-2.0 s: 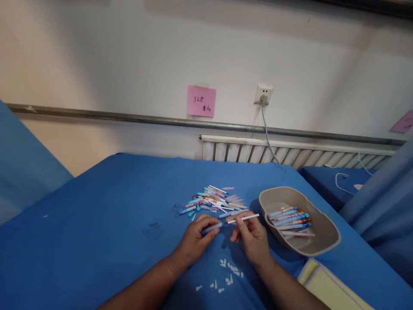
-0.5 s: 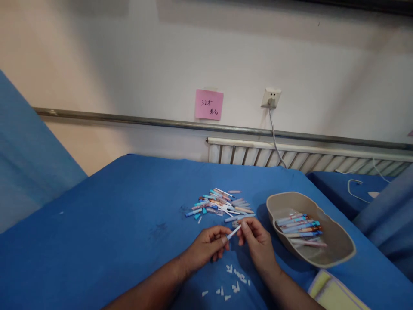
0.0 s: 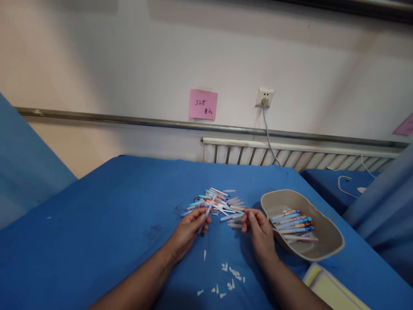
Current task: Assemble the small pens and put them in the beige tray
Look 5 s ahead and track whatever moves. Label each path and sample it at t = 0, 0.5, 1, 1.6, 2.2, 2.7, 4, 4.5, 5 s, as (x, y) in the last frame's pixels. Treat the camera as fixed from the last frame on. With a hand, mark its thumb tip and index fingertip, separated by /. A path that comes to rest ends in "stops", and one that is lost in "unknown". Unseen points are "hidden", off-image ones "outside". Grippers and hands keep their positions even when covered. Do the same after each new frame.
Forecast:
light blue pen barrel: (204, 220) (177, 208) (183, 210) (207, 223) (217, 225) (216, 223) (214, 236) stops
white pen refill: (210, 206) (186, 200) (192, 202) (214, 216) (224, 222) (223, 219) hidden hidden hidden
blue patterned pen sleeve: hidden (228, 218) (227, 218) (232, 222) (238, 217) (236, 217) (229, 234) (230, 238) (228, 238)
left hand: (208, 214)/(211, 211) (187, 208)/(181, 210) (196, 213)/(189, 214) (216, 221)/(215, 227) (217, 226)/(217, 235) (215, 225)/(214, 235) (218, 240)/(223, 233) (219, 243)/(224, 235) (219, 243)/(224, 235)
right hand: (251, 213)/(245, 212) (246, 214)/(240, 216) (233, 221)/(230, 220) (235, 220)/(232, 222) (244, 213)/(241, 215) (239, 216)/(236, 213) (224, 238)/(223, 236) (223, 237)/(223, 240) (222, 240)/(223, 237)

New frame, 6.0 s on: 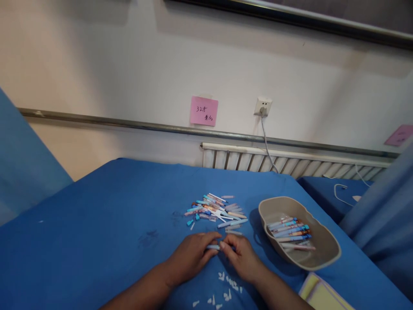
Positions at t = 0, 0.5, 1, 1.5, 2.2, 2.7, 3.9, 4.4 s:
light blue pen barrel: (213, 247) (211, 235) (212, 237) (218, 240) (200, 225) (196, 225) (189, 221) (200, 238)
blue patterned pen sleeve: (229, 242) (230, 240) (231, 239) (231, 234) (204, 216) (199, 220) (195, 217) (204, 232)
teal pen end cap: (190, 223) (190, 223) (190, 223) (190, 223) hidden hidden hidden (211, 237)
left hand: (217, 252)/(223, 239) (216, 244)/(216, 225) (214, 237)/(210, 237) (218, 247)/(221, 244) (203, 228)/(206, 225) (197, 227)/(202, 232) (190, 226)/(194, 217) (213, 243)/(210, 238)
right hand: (221, 245)/(225, 255) (225, 241)/(225, 244) (226, 239)/(227, 243) (224, 238)/(225, 237) (245, 218)/(244, 221) (229, 226)/(226, 224) (216, 237)/(216, 243) (213, 239)/(214, 240)

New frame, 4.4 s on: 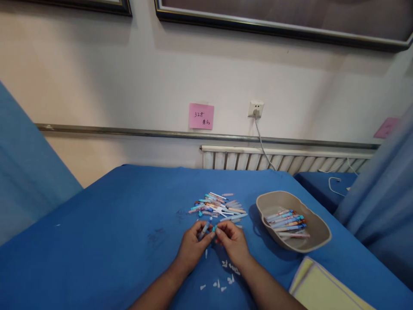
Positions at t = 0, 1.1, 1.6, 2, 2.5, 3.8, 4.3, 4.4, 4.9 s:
light blue pen barrel: (204, 230) (214, 226) (215, 228) (215, 230) (217, 228) (292, 210) (286, 211) (288, 212) hidden
blue patterned pen sleeve: (207, 225) (220, 224) (221, 224) (220, 227) (223, 224) (299, 209) (293, 210) (295, 210) hidden
teal pen end cap: (214, 229) (224, 222) (225, 222) (226, 221) (227, 221) (306, 207) (299, 208) (301, 209) hidden
left hand: (215, 233)/(213, 230) (213, 230)/(218, 232) (213, 231)/(218, 231) (213, 233)/(219, 231) (214, 232)/(217, 235) (289, 214)/(286, 212) (280, 211)/(279, 209) (282, 211)/(281, 209) (209, 204)/(208, 203)
right hand: (216, 230)/(216, 232) (229, 217)/(225, 219) (227, 220)/(224, 219) (224, 224)/(220, 222) (235, 216)/(227, 215) unknown

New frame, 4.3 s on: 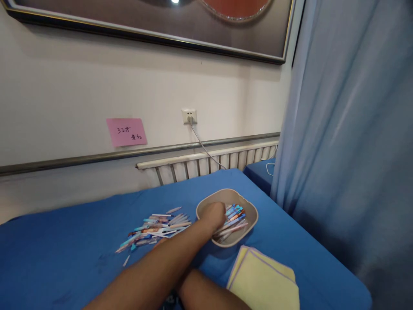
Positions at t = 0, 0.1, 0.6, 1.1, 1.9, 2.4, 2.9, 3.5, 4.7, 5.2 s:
teal pen end cap: hidden hidden hidden (126, 262) (126, 262) (126, 262) (126, 262) (131, 273) hidden hidden
left hand: (224, 218)/(224, 216) (225, 217)/(226, 215) (134, 245)/(138, 242) (118, 270)/(127, 262) (128, 275)/(138, 268) (133, 281)/(141, 277) (123, 271)/(132, 260) (130, 274)/(139, 262) (150, 274)/(151, 271) (155, 270)/(153, 279)

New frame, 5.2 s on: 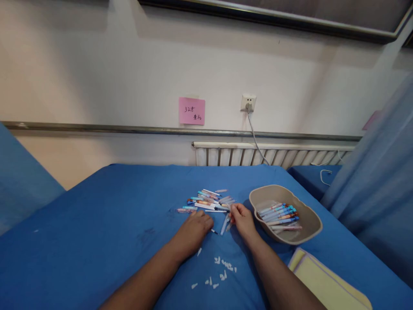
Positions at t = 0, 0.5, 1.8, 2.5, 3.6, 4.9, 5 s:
white pen refill: hidden hidden (218, 212) (218, 212) (217, 227) (208, 250) (210, 250)
left hand: (214, 228)/(211, 234) (214, 229)/(216, 232) (212, 223)/(213, 226) (208, 217)/(215, 213) (208, 215)/(214, 212) (209, 228)/(209, 228) (209, 229)/(209, 228)
right hand: (231, 205)/(230, 212) (231, 205)/(230, 212) (237, 203)/(240, 203) (236, 215)/(226, 208) (224, 216)/(226, 216) (208, 228)/(211, 232) (209, 228)/(211, 232)

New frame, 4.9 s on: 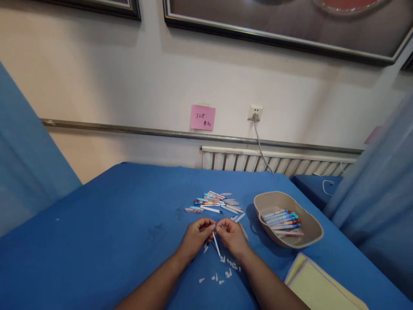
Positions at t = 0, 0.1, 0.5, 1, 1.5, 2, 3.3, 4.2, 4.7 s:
white pen refill: (217, 245) (218, 245) (218, 242) (213, 228) (212, 228) (213, 228) (213, 225) (218, 219) (222, 224)
left hand: (217, 225)/(217, 226) (217, 226)/(216, 226) (215, 223)/(213, 226) (202, 211)/(202, 214) (203, 214)/(202, 212) (206, 216)/(204, 215) (212, 223)/(209, 222) (228, 245)/(227, 237) (224, 247)/(225, 242)
right hand: (216, 225)/(218, 230) (217, 226)/(218, 230) (217, 225)/(217, 234) (214, 233)/(216, 240) (214, 233)/(216, 240) (215, 233)/(216, 240) (215, 230)/(214, 239) (222, 223)/(215, 230) (223, 221)/(217, 228)

